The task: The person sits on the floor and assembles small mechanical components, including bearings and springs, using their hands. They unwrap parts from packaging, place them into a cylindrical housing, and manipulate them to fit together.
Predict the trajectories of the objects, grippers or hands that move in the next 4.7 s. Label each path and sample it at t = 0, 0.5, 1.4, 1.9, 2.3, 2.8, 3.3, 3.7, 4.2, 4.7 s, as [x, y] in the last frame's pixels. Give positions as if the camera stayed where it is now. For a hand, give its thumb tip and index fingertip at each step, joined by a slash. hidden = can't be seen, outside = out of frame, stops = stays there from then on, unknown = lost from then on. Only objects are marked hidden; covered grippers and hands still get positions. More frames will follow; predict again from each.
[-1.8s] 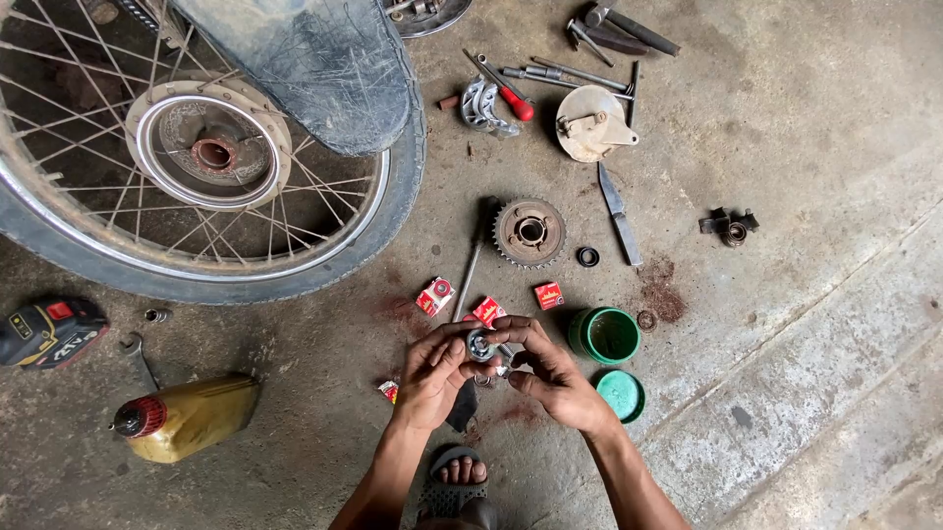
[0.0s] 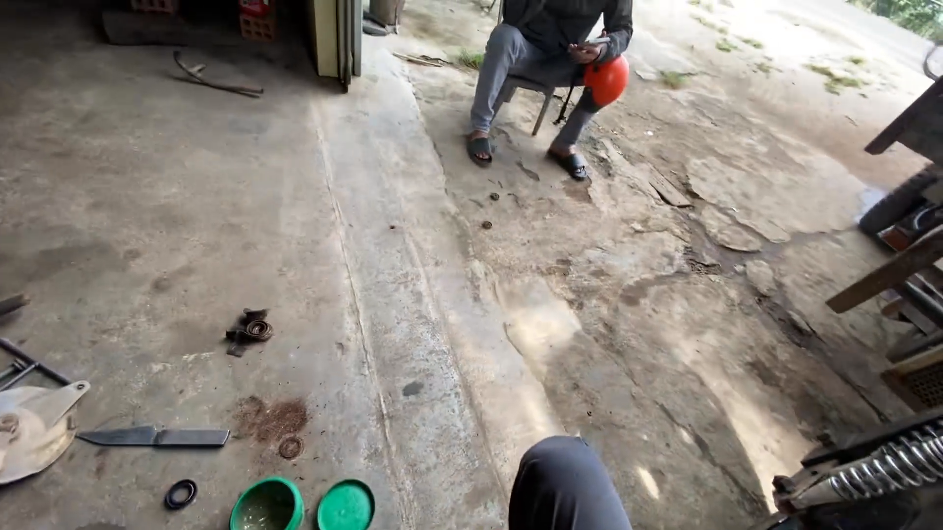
green grease jar: [267, 508] [267, 508] [524, 336] [536, 334] stops
red bearing seal ring: hidden hidden [375, 354] [375, 354] [375, 354] [377, 353] [378, 352] [380, 351] [371, 326] hidden

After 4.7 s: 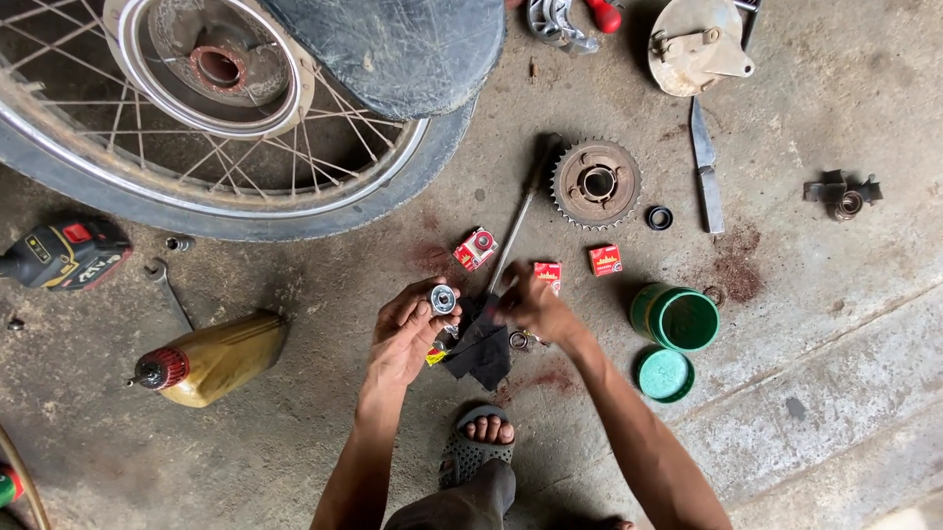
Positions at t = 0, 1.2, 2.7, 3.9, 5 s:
ball bearing: [442, 300] [438, 317] hidden [472, 335] hidden
black cloth: [482, 347] [478, 334] [486, 328] [512, 363] [509, 319]
left hand: [425, 304]/[441, 280] [426, 310]/[448, 300] [479, 312]/[479, 320] [479, 312]/[483, 318] [501, 331]/[500, 329]
right hand: [508, 302]/[517, 275] [482, 322]/[489, 319] [491, 333]/[491, 318] [503, 336]/[506, 331] [500, 322]/[507, 316]

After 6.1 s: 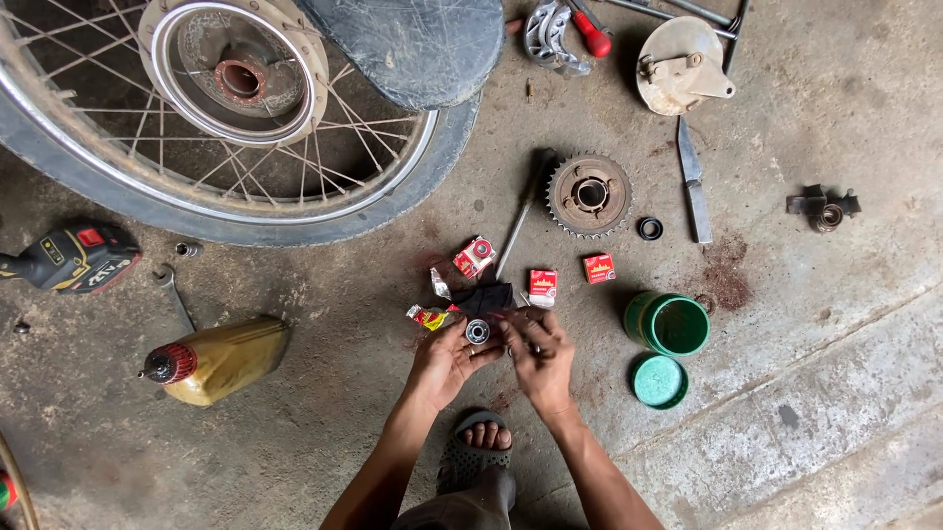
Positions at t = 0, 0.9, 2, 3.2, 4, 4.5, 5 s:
ball bearing: [477, 331] [480, 330] [480, 325] [487, 337] [491, 335] [463, 317] [460, 311]
small metal pick tool: [531, 306] [531, 306] [535, 317] [512, 351] [511, 343] [523, 332] [518, 352]
red bearing seal ring: [504, 327] [482, 330] hidden hidden hidden hidden hidden
red bearing seal ring: hidden hidden [480, 325] [487, 337] [491, 335] [501, 330] [511, 325]
left hand: [462, 321]/[484, 322] [474, 327]/[487, 314] [466, 327]/[473, 318] [472, 325]/[500, 319] [477, 327]/[498, 329] [453, 317]/[461, 308] [446, 312]/[459, 295]
right hand: [505, 327]/[503, 319] [495, 334]/[494, 331] [517, 322]/[517, 318] [515, 356]/[510, 344] [500, 348]/[510, 337] [513, 338]/[513, 332] [527, 354]/[536, 324]

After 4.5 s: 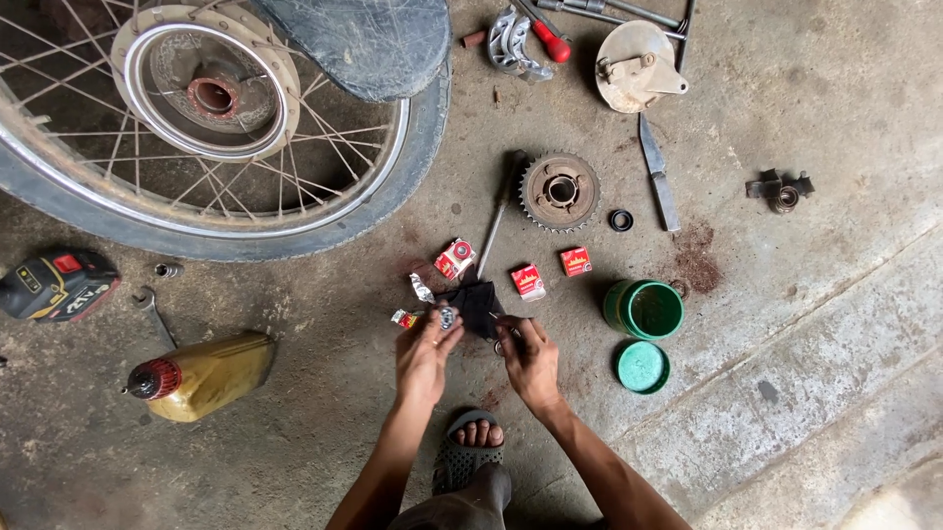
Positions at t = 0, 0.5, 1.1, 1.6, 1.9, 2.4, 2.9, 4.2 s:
ball bearing: [446, 317] [442, 310] [474, 328] [476, 318] [477, 311] [468, 314] stops
small metal pick tool: [504, 324] [499, 344] stops
left hand: [437, 317]/[444, 308] [428, 311]/[441, 295] [455, 325]/[480, 304] [457, 321]/[475, 290] [458, 318]/[475, 289] [453, 322]/[465, 293] [458, 325]/[447, 296] [454, 323]/[451, 292]
right hand: [496, 332]/[496, 327] [512, 349]/[518, 318] [658, 329]/[668, 326] [621, 333]/[617, 287] [517, 347]/[499, 293] [497, 361]/[482, 310] [499, 354]/[482, 307] [510, 358]/[483, 325]

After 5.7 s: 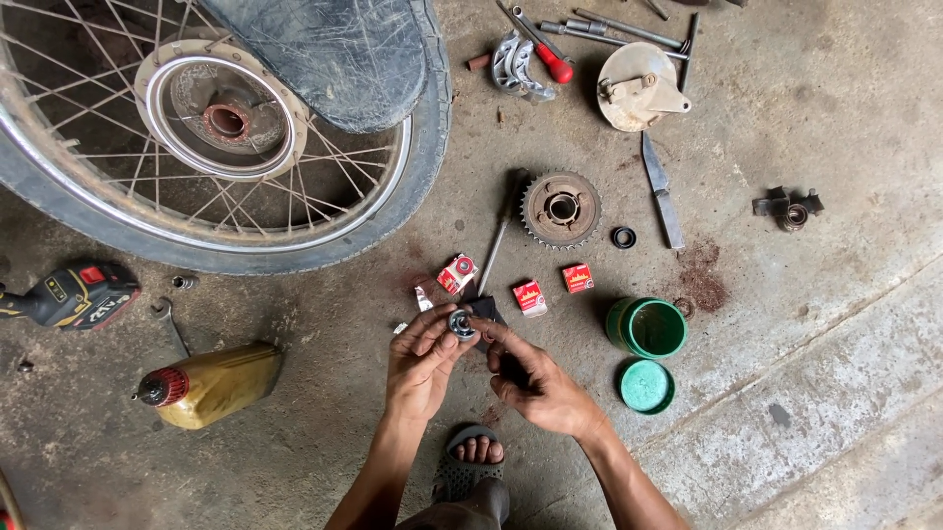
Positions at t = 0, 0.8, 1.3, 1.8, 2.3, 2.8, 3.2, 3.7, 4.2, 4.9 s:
ball bearing: [461, 324] [453, 325] [492, 346] [478, 333] [459, 323] [463, 326] [473, 341] [458, 329] [447, 322] [462, 334]
left hand: [453, 339]/[452, 307] [438, 334]/[455, 304] [474, 349]/[499, 323] [461, 339]/[479, 307] [452, 339]/[455, 305] [459, 348]/[455, 312] [455, 346]/[471, 319] [454, 347]/[451, 315] [450, 344]/[440, 306] [457, 353]/[450, 323]
right hand: [497, 385]/[471, 326] [657, 350]/[648, 312] [668, 355]/[665, 329] [530, 373]/[506, 308] [503, 381]/[478, 319] [529, 371]/[486, 343] [509, 373]/[478, 340] [498, 400]/[473, 332] [497, 393]/[467, 337] [489, 397]/[470, 326]

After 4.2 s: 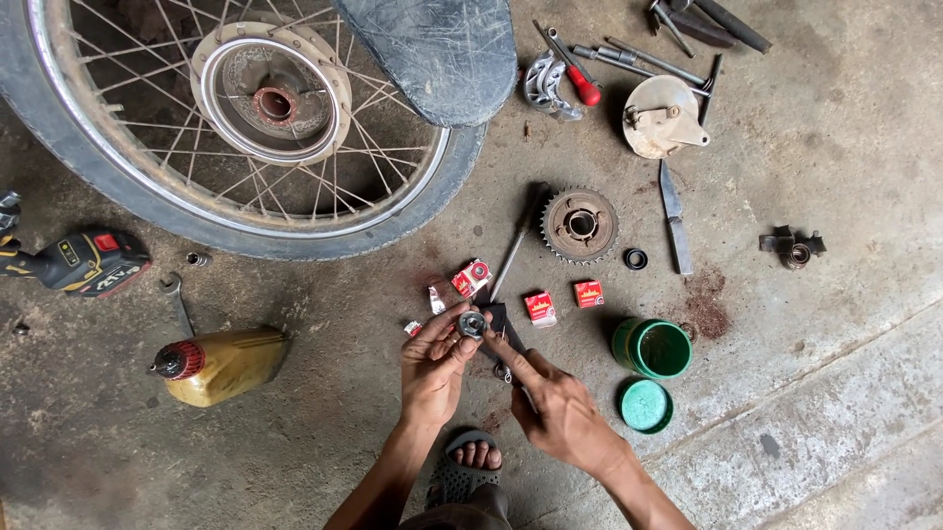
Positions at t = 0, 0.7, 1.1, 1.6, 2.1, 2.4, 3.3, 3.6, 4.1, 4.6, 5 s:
ball bearing: [471, 324] [485, 337] [467, 326] [478, 339] [462, 326] [473, 331] [476, 340] [478, 376] [522, 328] [540, 299] hidden
red bearing seal ring: [504, 339] [504, 339] [504, 339] [496, 332] [488, 325] [475, 334] [477, 340] [479, 376] [522, 328] hidden hidden
left hand: [473, 345]/[465, 307] [479, 355]/[473, 325] [465, 346]/[453, 317] [458, 345]/[475, 312] [444, 327]/[461, 303] [454, 328]/[471, 305] [468, 341]/[479, 329] [470, 373]/[473, 375] [517, 323]/[516, 323] [547, 316]/[556, 300] [541, 325]/[548, 316]
right hand: [516, 398]/[494, 340] [508, 401]/[496, 330] [523, 389]/[503, 354] [499, 358]/[499, 343] [492, 335]/[498, 332] [476, 333]/[483, 338] [485, 347]/[488, 349] [482, 380]/[489, 379] [520, 332]/[527, 333] [556, 342]/[565, 336] [554, 347]/[560, 342]

